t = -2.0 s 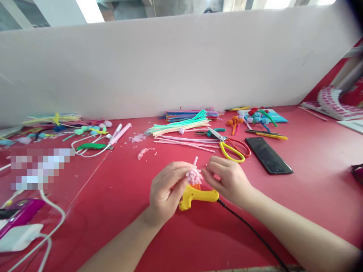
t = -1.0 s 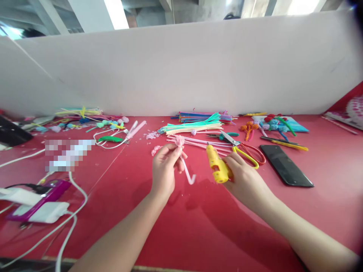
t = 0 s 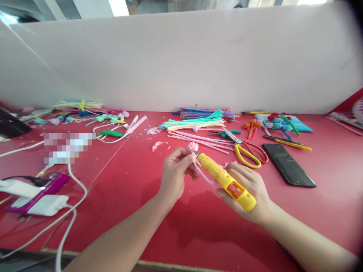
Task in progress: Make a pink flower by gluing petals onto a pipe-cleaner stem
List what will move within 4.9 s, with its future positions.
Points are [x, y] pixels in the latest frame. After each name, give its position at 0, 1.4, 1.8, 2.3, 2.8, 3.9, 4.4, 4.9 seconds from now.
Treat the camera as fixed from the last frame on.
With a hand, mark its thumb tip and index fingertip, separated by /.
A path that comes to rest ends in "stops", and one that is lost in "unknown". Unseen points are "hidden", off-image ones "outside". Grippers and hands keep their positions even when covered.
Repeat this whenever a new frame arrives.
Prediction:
pink flower on pipe-cleaner stem: [194, 157] [194, 156] [192, 154] [195, 155] [204, 165] [209, 177] stops
yellow hot glue gun: [228, 184] [228, 182] [225, 179] [203, 187] [212, 192] stops
small pink petal: hidden hidden hidden hidden [225, 164] [214, 167] stops
left hand: [195, 156]/[192, 160] [195, 155]/[192, 160] [193, 152]/[191, 159] [197, 153]/[195, 155] [205, 162]/[204, 165] [212, 172]/[208, 177] stops
right hand: [219, 188]/[225, 188] [220, 184]/[227, 189] [218, 185]/[226, 187] [212, 193]/[207, 184] [225, 165]/[224, 165] [220, 167]/[214, 169] [221, 169]/[217, 168] [223, 167]/[221, 169]

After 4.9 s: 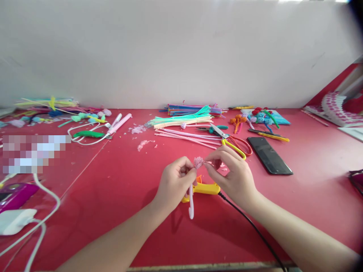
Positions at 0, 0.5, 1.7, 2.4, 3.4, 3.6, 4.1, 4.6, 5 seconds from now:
pink flower on pipe-cleaner stem: [195, 172] [196, 171] [198, 170] [197, 167] [180, 148] [176, 142] [188, 154] [186, 154] [181, 161]
yellow hot glue gun: [200, 190] [200, 190] [200, 190] [200, 190] [200, 190] [200, 190] [200, 190] [193, 184] [229, 164]
left hand: [198, 170]/[193, 175] [197, 171]/[194, 177] [196, 171]/[195, 178] [189, 175]/[194, 171] [183, 155]/[183, 156] [176, 149]/[175, 149] [190, 152]/[190, 156] [187, 154]/[192, 159] [182, 159]/[183, 160]
right hand: [208, 164]/[206, 165] [207, 166]/[205, 168] [209, 167]/[206, 168] [212, 170]/[207, 166] [199, 165]/[196, 167] [199, 164]/[195, 162] [202, 195]/[200, 183] [205, 184]/[195, 175] [215, 171]/[214, 166]

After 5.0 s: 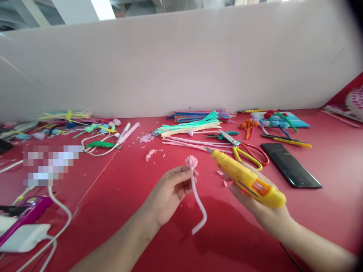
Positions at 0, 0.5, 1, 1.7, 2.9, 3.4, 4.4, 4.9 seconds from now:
pink flower on pipe-cleaner stem: [192, 174] [195, 175] [196, 176] [195, 175] [200, 182] [205, 186] [214, 195] [214, 194]
yellow hot glue gun: [248, 180] [240, 193] [241, 193] [238, 193] [218, 215] stops
small pink petal: hidden hidden hidden hidden [224, 174] [221, 173] [219, 185] [219, 185]
left hand: [193, 173]/[194, 173] [196, 174]/[197, 176] [196, 174]/[198, 178] [196, 174]/[196, 179] [202, 180]/[202, 186] [206, 183]/[206, 192] [215, 194]/[217, 201] [215, 193]/[217, 201]
right hand: [231, 186]/[229, 180] [228, 202]/[233, 205] [228, 203]/[232, 204] [225, 201]/[230, 206] [227, 175]/[229, 180] [228, 174]/[220, 174] [223, 184]/[225, 189] [225, 187]/[225, 182]

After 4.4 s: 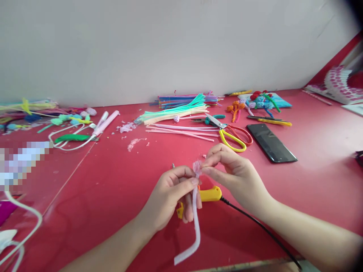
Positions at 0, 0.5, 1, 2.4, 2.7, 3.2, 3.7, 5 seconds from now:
pink flower on pipe-cleaner stem: [196, 179] [196, 179] [196, 178] [197, 182] [197, 182] [187, 168] [168, 161] [175, 162]
yellow hot glue gun: [200, 197] [200, 197] [200, 197] [200, 197] [200, 197] [200, 197] [192, 191] [217, 174]
left hand: [197, 179]/[200, 185] [197, 177]/[199, 185] [197, 178]/[197, 186] [200, 186]/[199, 191] [199, 185]/[197, 192] [188, 169]/[193, 172] [171, 163]/[173, 166] [176, 161]/[174, 167]
right hand: [204, 168]/[206, 172] [207, 170]/[206, 166] [209, 170]/[205, 171] [211, 179]/[207, 177] [212, 174]/[208, 177] [207, 179]/[201, 178] [207, 194]/[194, 183] [205, 186]/[208, 182]

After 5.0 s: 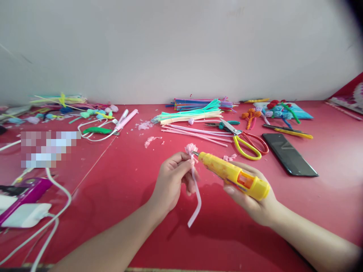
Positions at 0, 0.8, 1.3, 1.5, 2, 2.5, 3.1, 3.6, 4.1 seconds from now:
pink flower on pipe-cleaner stem: [192, 161] [183, 152] [194, 161] [196, 163] [201, 167] [208, 175] stops
yellow hot glue gun: [235, 176] [231, 173] [212, 196] stops
small pink petal: hidden hidden hidden [226, 159] [222, 157] [218, 168] [217, 170] stops
left hand: [194, 160]/[191, 165] [185, 153]/[183, 158] [197, 161]/[197, 163] [199, 162]/[199, 166] [203, 167]/[203, 171] [210, 176]/[208, 182] [208, 181]/[209, 185] stops
right hand: [222, 186]/[224, 184] [219, 180]/[224, 183] [220, 170]/[218, 168] [227, 158]/[225, 160] [228, 160]/[224, 160] [228, 172]/[223, 166] [225, 172]/[219, 171] [222, 173]/[220, 173] [224, 172]/[220, 174]

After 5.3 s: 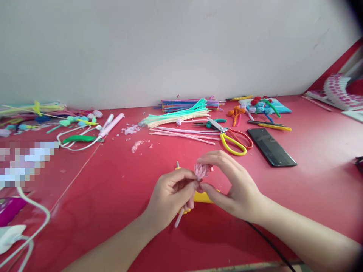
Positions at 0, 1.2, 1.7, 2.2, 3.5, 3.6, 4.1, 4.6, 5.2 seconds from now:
pink flower on pipe-cleaner stem: [199, 178] [179, 164] [179, 164] [179, 165] [180, 165] [181, 166] [185, 168] [192, 175] [194, 177]
yellow hot glue gun: [200, 197] [225, 168] [216, 178] [216, 179] [192, 199] [192, 202] [199, 200] stops
small pink petal: hidden hidden hidden hidden hidden hidden [214, 157] [204, 160] [202, 168]
left hand: [197, 181]/[198, 186] [179, 162]/[179, 166] [180, 163]/[180, 168] [180, 164]/[180, 167] [182, 162]/[181, 167] [183, 163]/[183, 167] [187, 165]/[187, 168] [194, 171]/[193, 176] [197, 174]/[195, 181]
right hand: [207, 183]/[200, 165] [209, 173]/[215, 173] [206, 188]/[213, 188] [205, 188]/[214, 190] [202, 202]/[193, 189] [203, 193]/[197, 184] [223, 165]/[219, 167] [215, 167]/[204, 165] [206, 171]/[205, 174]

